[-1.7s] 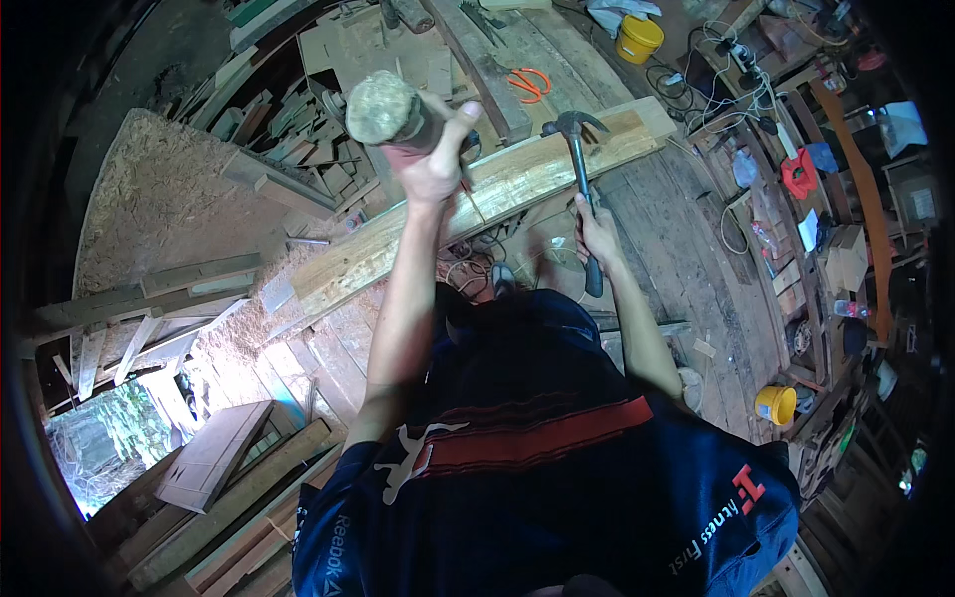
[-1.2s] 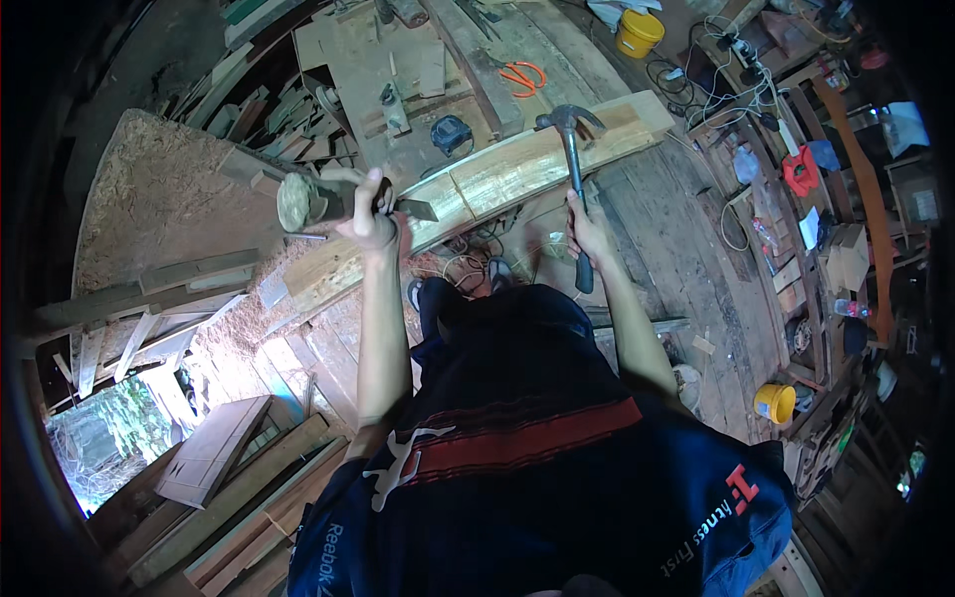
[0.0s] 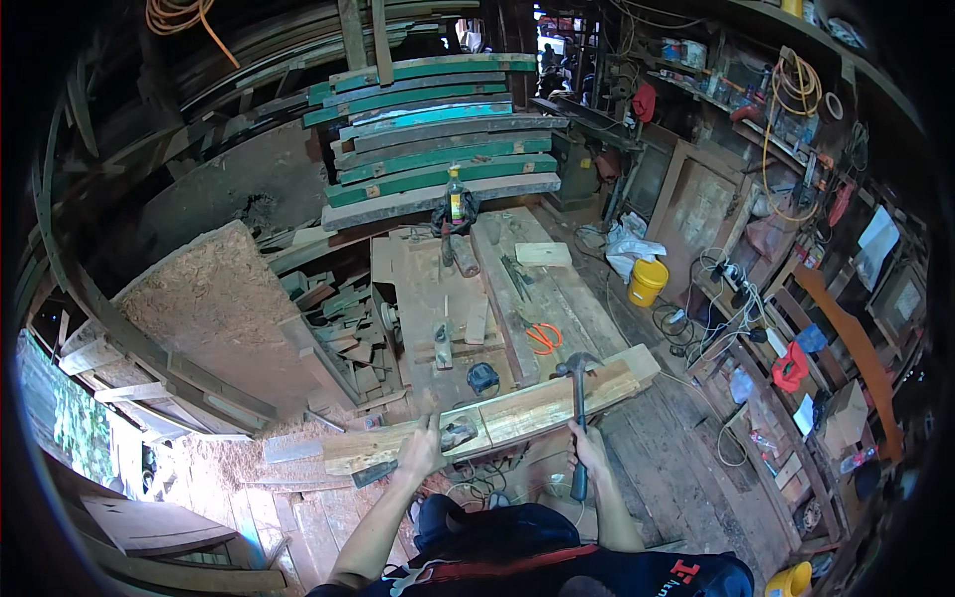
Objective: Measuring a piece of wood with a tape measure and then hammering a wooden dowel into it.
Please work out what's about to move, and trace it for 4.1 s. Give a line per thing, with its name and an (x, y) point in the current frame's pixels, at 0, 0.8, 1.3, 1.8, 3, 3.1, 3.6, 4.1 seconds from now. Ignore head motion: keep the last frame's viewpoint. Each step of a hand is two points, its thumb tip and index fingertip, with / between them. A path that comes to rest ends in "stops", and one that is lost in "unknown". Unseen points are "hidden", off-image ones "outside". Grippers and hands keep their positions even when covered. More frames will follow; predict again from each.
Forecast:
large wooden-handled chisel: (406, 460) (404, 459) (406, 458) (407, 455) (398, 460) (390, 468) (312, 543) (330, 554)
claw hammer with black grip: (579, 418) (566, 339) (562, 339) (567, 339) (559, 334) stops
short wooden beam with a saw cut: (485, 425) (485, 425) (485, 425) (485, 425) (486, 433) (478, 438) (410, 520) (404, 534)
left hand: (450, 457)/(436, 412) (452, 456)/(436, 416) (453, 457)/(438, 418) (449, 454)/(439, 416) (453, 467)/(440, 424) (444, 472)/(431, 431) (357, 555)/(348, 517) (348, 576)/(332, 546)
right hand: (573, 420)/(576, 438) (562, 333)/(565, 344) (556, 347)/(562, 345) (562, 349)/(570, 346) (570, 436)/(557, 385) (565, 434)/(552, 387) (473, 520)/(458, 477) (430, 544)/(425, 515)

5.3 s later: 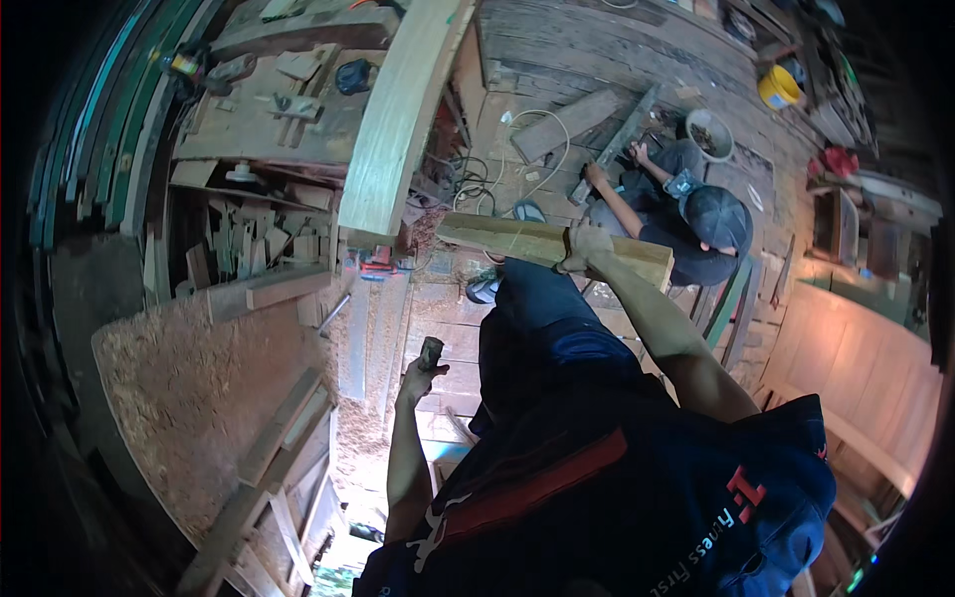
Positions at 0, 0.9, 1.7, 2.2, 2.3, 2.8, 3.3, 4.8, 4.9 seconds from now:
large wooden-handled chisel: (428, 358) (445, 367) (442, 333) (477, 307) (474, 314) (529, 324) (634, 335) (763, 301) (763, 298)
short wooden beam with a saw cut: (552, 246) (581, 297) (584, 375) (567, 426) (562, 430) (573, 451) (662, 451) (766, 331) (764, 331)
left hand: (448, 370)/(440, 365) (461, 378)/(454, 371) (454, 350)/(443, 345) (473, 329)/(464, 318) (472, 333)/(462, 320) (528, 344)/(515, 329) (637, 352)/(622, 338) (761, 318)/(756, 307) (762, 313)/(756, 303)
right hand: (563, 273)/(580, 228) (577, 320)/(600, 311) (595, 380)/(595, 381) (547, 437)/(546, 443) (539, 446)/(538, 455) (537, 464)/(535, 474) (639, 456)/(638, 464) (745, 343)/(748, 349) (748, 339)/(750, 341)

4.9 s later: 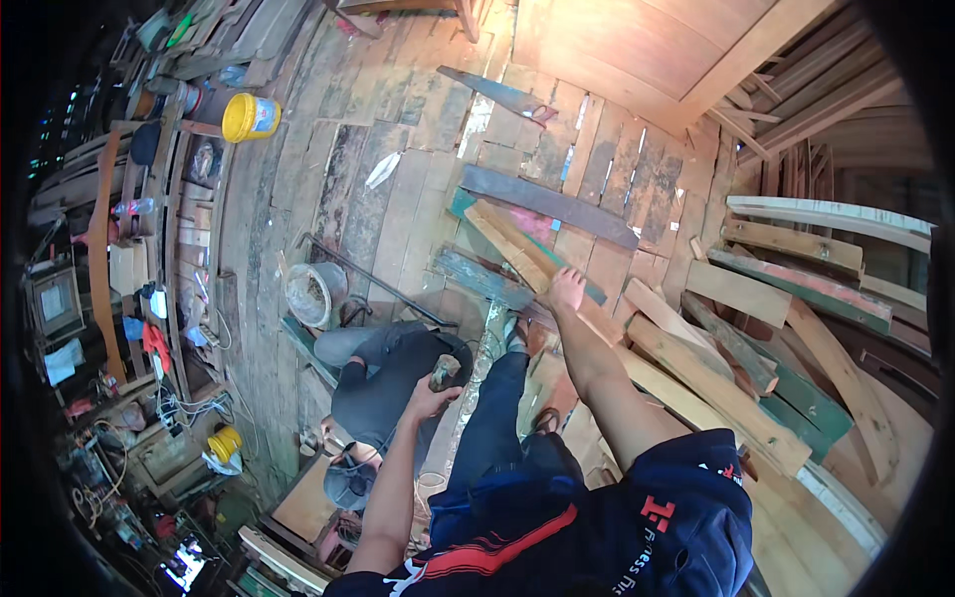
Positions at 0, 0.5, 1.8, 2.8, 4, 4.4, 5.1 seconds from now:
large wooden-handled chisel: (443, 373) (447, 372) (482, 145) (476, 87) (565, 130) (560, 125) (391, 91)
short wooden beam with a saw cut: (540, 272) (563, 275) (543, 254) stops
handsaw with red handle: (500, 94) (500, 94) (500, 94) (500, 94) (505, 108) (496, 95) outside
left hand: (460, 392)/(451, 385) (462, 391)/(453, 382) (514, 158)/(502, 149) (495, 94)/(494, 102) (572, 112)/(571, 120) (568, 109)/(566, 116) (393, 70)/(402, 78)
right hand: (558, 280)/(566, 269) (585, 291)/(594, 278) (669, 255)/(665, 261) (601, 102)/(604, 96) (555, 135)/(552, 134) (553, 128)/(548, 122) outside

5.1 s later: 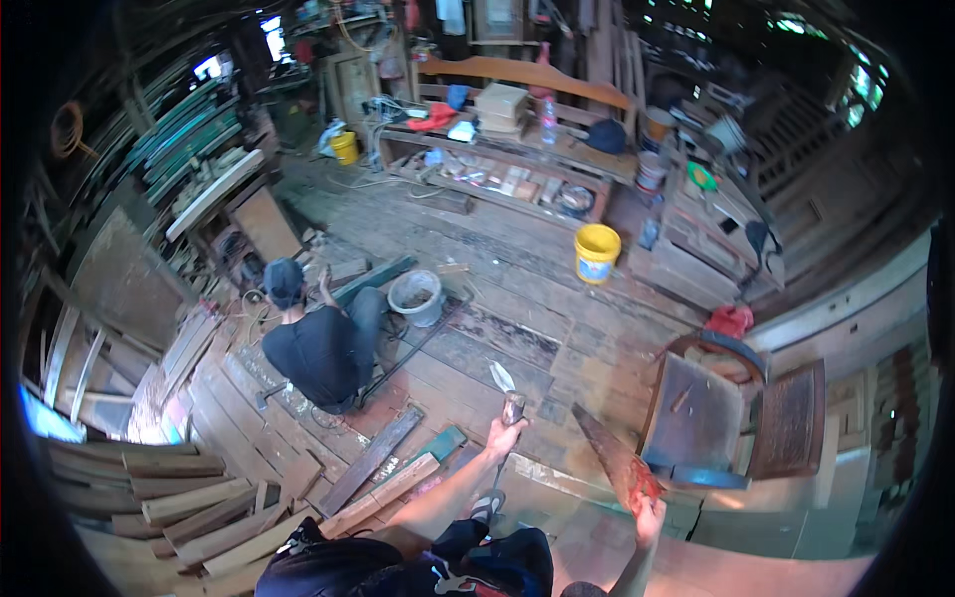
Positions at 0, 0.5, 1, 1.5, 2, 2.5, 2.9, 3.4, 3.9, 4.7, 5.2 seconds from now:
large wooden-handled chisel: (510, 416) (555, 375) (643, 335) (654, 317) (649, 315) (645, 343) (637, 351) (700, 338) (702, 356) (708, 408) (693, 403)
handsaw with red handle: (618, 460) (703, 433) (739, 425) (733, 419) (719, 416) (697, 432) (686, 420) (706, 413) stops
left hand: (529, 420)/(521, 426) (561, 372)/(556, 377) (638, 334)/(632, 336) (647, 320)/(640, 321) (637, 326)/(631, 325) (628, 352)/(621, 351) (621, 367)/(614, 365) (676, 355)/(669, 357) (686, 357)/(680, 358) (537, 396)/(533, 403) (578, 406)/(569, 409)
right hand: (642, 496)/(639, 498) (713, 497)/(714, 496) (732, 466)/(733, 468) (730, 456)/(727, 447) (709, 453)/(706, 455) (672, 475)/(667, 484) (667, 473)/(657, 480) (658, 402)/(650, 398) (663, 392)/(656, 397) (673, 432)/(664, 445) (665, 434)/(673, 446)

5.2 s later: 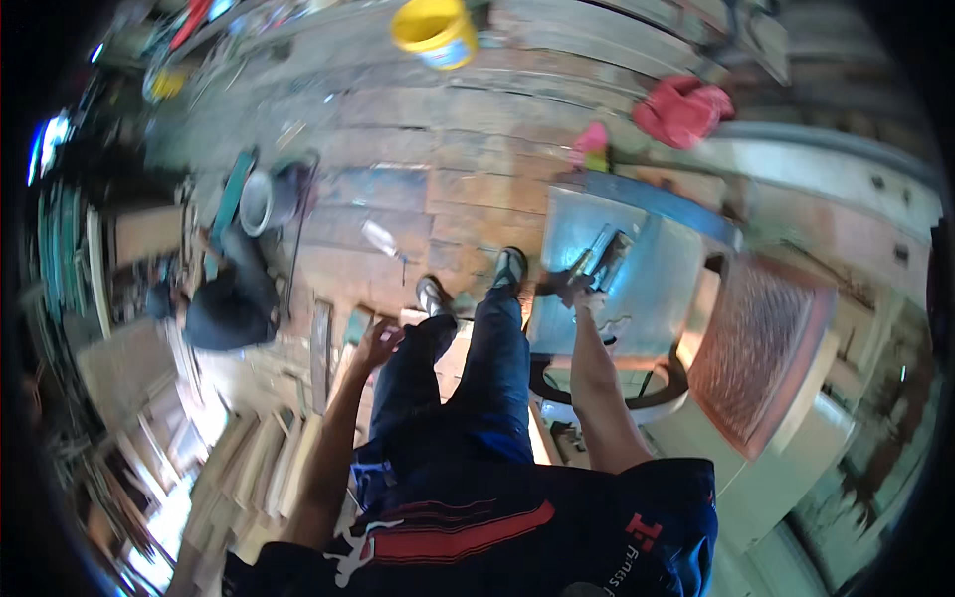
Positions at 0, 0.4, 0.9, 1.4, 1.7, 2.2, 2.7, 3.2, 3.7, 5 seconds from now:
small wooden-handled screwdriver: (578, 239) (578, 239) (578, 239) (578, 239) (578, 239) (578, 239) (578, 239) (457, 222) (602, 289) hidden
left hand: (404, 330)/(401, 328) (407, 358)/(404, 356) (379, 405)/(386, 403) (372, 424)/(379, 417) (335, 366)/(344, 361) (417, 274)/(424, 271) (419, 294)/(420, 293) (420, 299)/(423, 298) (422, 294)/(422, 295) (317, 341)/(326, 336)
right hand: (585, 283)/(601, 294) (602, 275)/(621, 277) (554, 256)/(564, 254) (495, 344)/(506, 336) (525, 335)/(534, 333) (488, 246)/(499, 242) (497, 206)/(508, 201) (465, 233)/(472, 224) (591, 298)/(602, 298) (527, 286)/(526, 288)

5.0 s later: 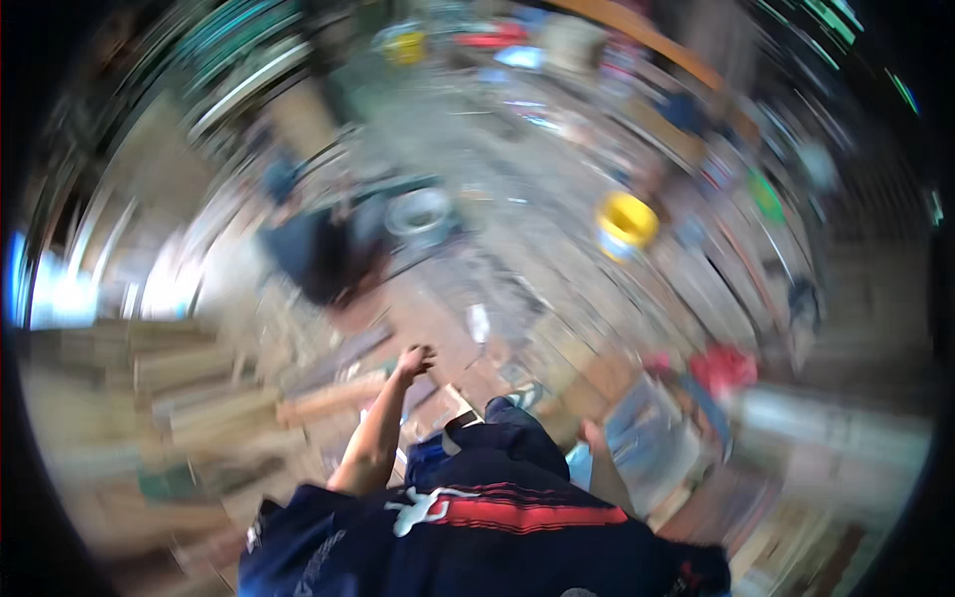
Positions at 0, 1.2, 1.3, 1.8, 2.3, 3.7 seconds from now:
short wooden beam with a saw cut: (331, 400) (331, 400) (331, 400) (331, 400) (323, 391) (291, 427)
left hand: (421, 341)/(428, 345) (363, 497)/(369, 491) (358, 489)/(364, 483) (400, 428)/(404, 426) (440, 439)/(439, 437) (316, 451)/(331, 436)
right hand: (575, 413)/(571, 416) (427, 366)/(431, 366) (414, 355)/(418, 355) (430, 363)/(432, 358) (380, 384)/(367, 362) (294, 409)/(299, 425)

